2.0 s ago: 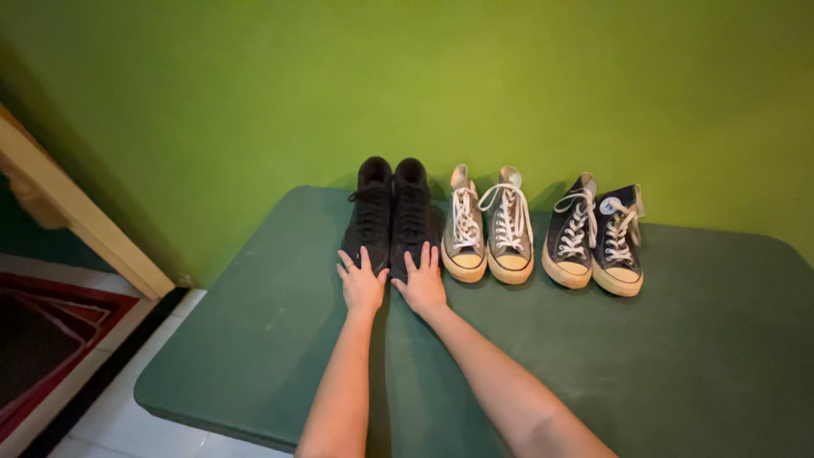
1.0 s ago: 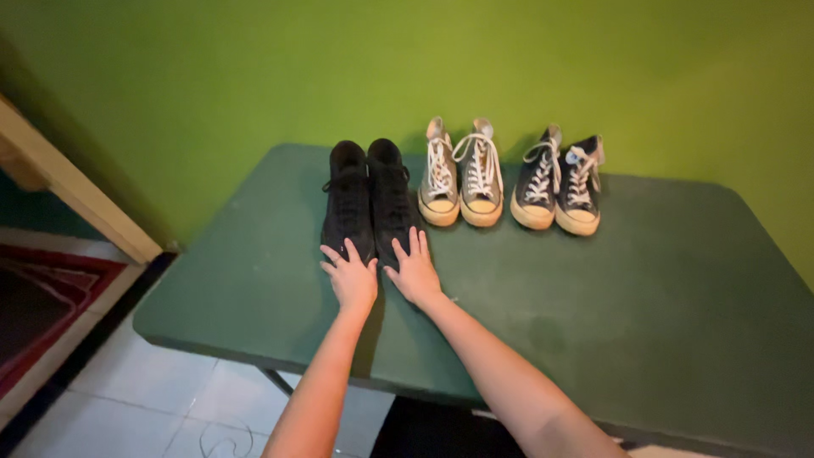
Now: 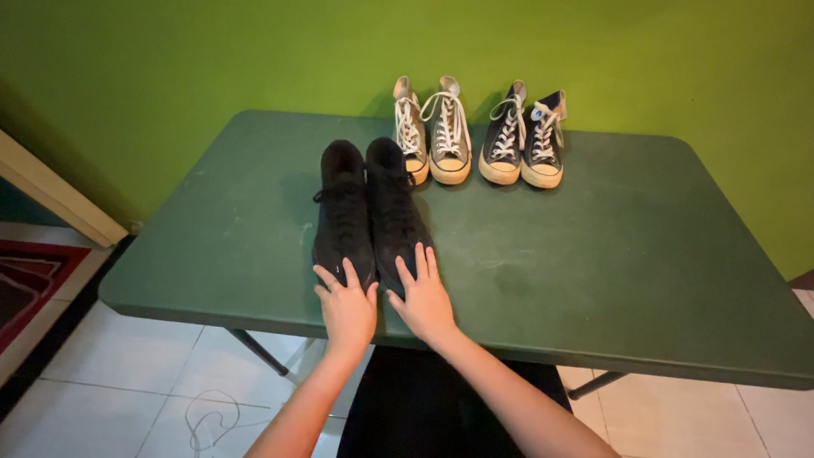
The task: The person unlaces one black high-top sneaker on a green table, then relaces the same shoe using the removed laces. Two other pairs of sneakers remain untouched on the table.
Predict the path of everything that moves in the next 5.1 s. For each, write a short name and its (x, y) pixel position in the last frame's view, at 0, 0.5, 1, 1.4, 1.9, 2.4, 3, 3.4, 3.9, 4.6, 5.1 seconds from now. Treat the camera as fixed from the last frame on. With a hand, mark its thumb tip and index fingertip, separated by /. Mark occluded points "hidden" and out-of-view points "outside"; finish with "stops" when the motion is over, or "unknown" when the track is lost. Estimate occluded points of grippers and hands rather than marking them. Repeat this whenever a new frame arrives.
black high-top sneaker: (343, 214) (348, 219) (349, 220) (377, 220) (419, 223) (449, 225) stops
black high-top sneaker: (396, 210) (403, 216) (400, 219) (429, 220) (473, 225) (505, 230) (507, 229) (509, 229) (506, 227) (505, 226) (539, 229)
black shoelace: (342, 204) (349, 209) (350, 209) (378, 208) (420, 211) (452, 213) stops
left hand: (375, 284)/(343, 258) (381, 292)/(351, 265) (381, 291)/(351, 267) (405, 290)/(380, 266) (442, 295)/(418, 267) (469, 299)/(446, 269) (471, 300)/(447, 269) (471, 299)/(449, 266) (474, 290)/(424, 251) stops
right hand: (389, 296)/(399, 259) (394, 303)/(407, 265) (388, 292)/(407, 265) (412, 291)/(433, 265) (449, 298)/(473, 271) (476, 301)/(502, 278) (479, 301)/(504, 277) (481, 294)/(510, 272) (477, 284)/(525, 245) (476, 287)/(524, 243) (513, 285)/(562, 246)

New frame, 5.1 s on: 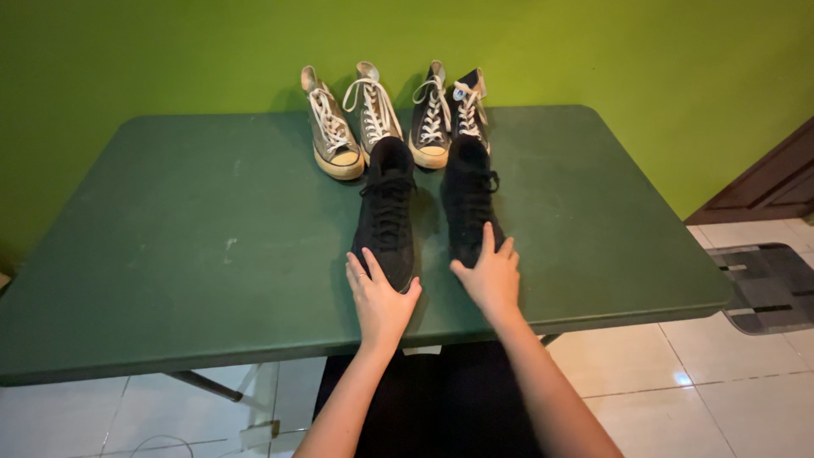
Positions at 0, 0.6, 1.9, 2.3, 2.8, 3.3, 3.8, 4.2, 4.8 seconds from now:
black high-top sneaker: (469, 207) (526, 205) (583, 205) (581, 212) stops
left hand: (417, 279)/(361, 249) (417, 280)/(362, 249) (421, 281)/(366, 250) (383, 255)/(358, 237) (395, 261)/(365, 243) (359, 203)/(361, 190) (380, 192)/(376, 183) (380, 168)/(380, 168) (398, 179)/(392, 162)
right hand: (453, 266)/(492, 220) (506, 258)/(547, 220) (540, 241)/(585, 216) (416, 243)/(428, 223) (406, 250)/(422, 224) (422, 190)/(424, 175) (422, 178)/(422, 173) (422, 163)/(421, 163) (426, 165)/(423, 166)

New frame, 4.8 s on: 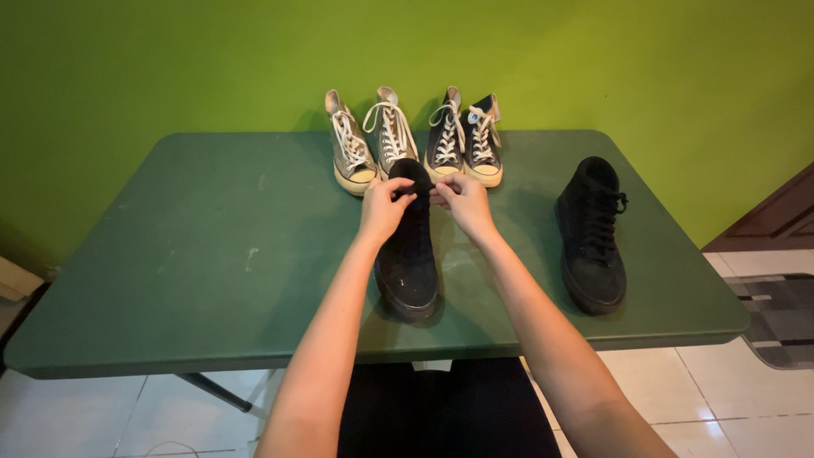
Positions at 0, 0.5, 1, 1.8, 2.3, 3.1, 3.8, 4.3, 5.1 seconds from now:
black shoelace: (415, 211) (424, 201) (425, 200) (413, 213) (412, 214) (410, 210) (408, 209) (407, 223) (408, 228)
left hand: (412, 198)/(407, 182) (409, 203)/(408, 187) (411, 195)/(407, 186) (412, 169)/(410, 164) (403, 207)/(404, 199) (383, 176)/(381, 167) (282, 199)/(272, 195) (298, 224)/(261, 212) (394, 216)/(394, 214)
right hand: (440, 185)/(437, 186) (494, 155)/(488, 157) (534, 143)/(529, 146) (440, 194)/(439, 188) (421, 207)/(426, 196) (433, 186)/(431, 186) (502, 164)/(503, 169) (493, 187)/(497, 187) (419, 213)/(422, 210)

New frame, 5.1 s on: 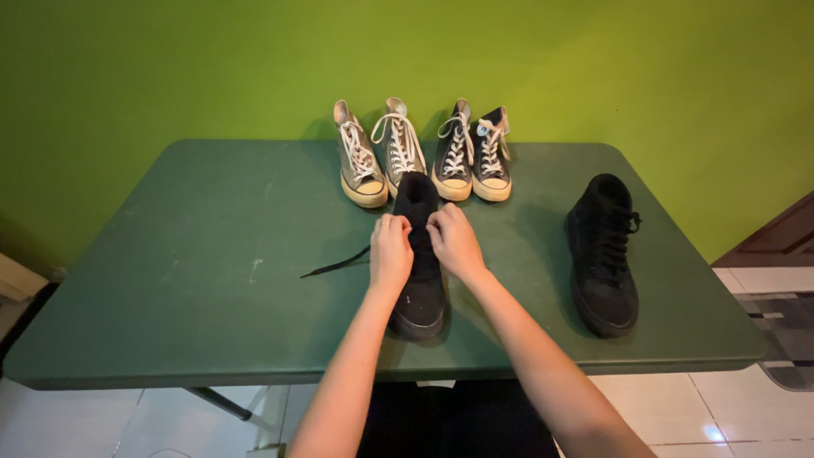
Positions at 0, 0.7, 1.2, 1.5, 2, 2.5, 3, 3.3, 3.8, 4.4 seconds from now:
left hand: (405, 230)/(405, 228) (408, 233)/(402, 224) (417, 235)/(415, 231) (406, 250)/(404, 244) (392, 235)/(385, 236) (418, 227)/(413, 225) (391, 253)/(384, 250) (366, 257)/(362, 255) (386, 264)/(381, 262) (417, 268)/(399, 244)
right hand: (430, 228)/(433, 224) (438, 233)/(446, 223) (434, 229)/(439, 220) (449, 230)/(432, 202) (454, 225)/(432, 202) (455, 225)/(433, 200) (448, 224)/(425, 201) (451, 220)/(429, 197) (412, 226)/(418, 220) (437, 266)/(442, 256)

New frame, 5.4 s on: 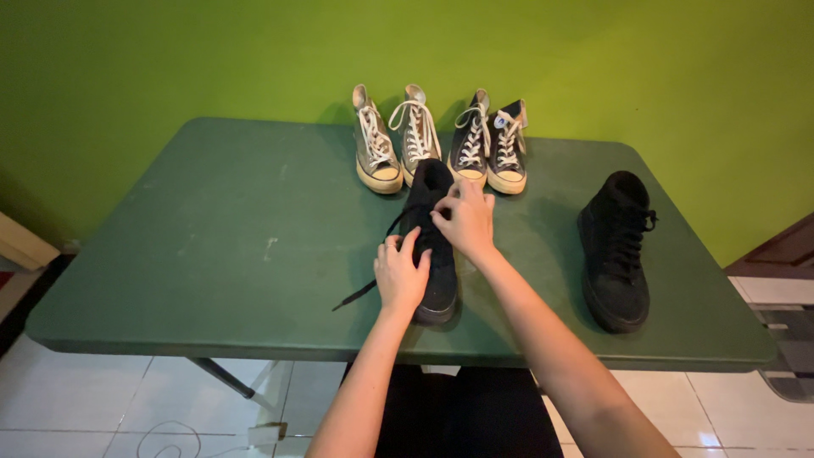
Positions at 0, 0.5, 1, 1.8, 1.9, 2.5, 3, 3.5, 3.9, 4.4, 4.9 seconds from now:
black shoelace: (430, 225) (446, 220) (450, 226) (442, 229) (444, 227) (438, 235) (438, 235) (438, 235) (438, 235) (443, 232) (448, 229)
left hand: (428, 253)/(416, 230) (420, 251)/(412, 231) (420, 252)/(410, 234) (420, 251)/(409, 233) (420, 252)/(409, 233) (427, 216)/(432, 197) (415, 205)/(414, 202) (421, 206)/(417, 203) (429, 194)/(433, 190) (436, 189)/(430, 185) (437, 190)/(434, 184)
right hand: (435, 219)/(441, 213) (504, 208)/(513, 207) (523, 240)/(529, 241) (459, 209)/(461, 208) (479, 202)/(479, 202) (458, 210)/(443, 194) (484, 217)/(464, 200) (484, 218)/(467, 201) (478, 220)/(465, 200) (473, 228)/(458, 205) (483, 220)/(477, 205)

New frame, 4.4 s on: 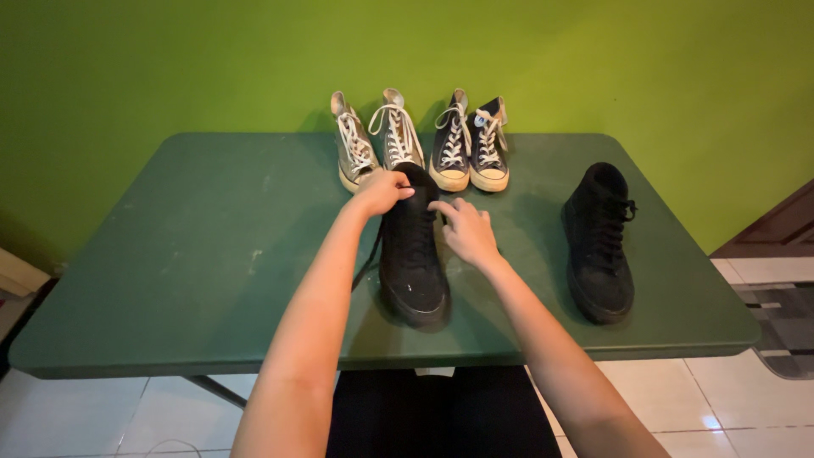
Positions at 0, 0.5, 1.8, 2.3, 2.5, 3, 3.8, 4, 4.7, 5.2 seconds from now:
black shoelace: (417, 235) (422, 231) (417, 231) (417, 232) (422, 230) (405, 228) (421, 229) (405, 229) (396, 243) (405, 249)
left hand: (411, 192)/(406, 188) (411, 194)/(408, 187) (409, 200)/(407, 196) (411, 207)/(404, 199) (426, 213)/(424, 205) (354, 201)/(350, 202) (419, 210)/(418, 205) (364, 196)/(363, 196) (310, 268)/(313, 264) (418, 313)/(419, 308)
right hand: (448, 229)/(432, 207) (457, 220)/(451, 205) (426, 233)/(438, 229) stops

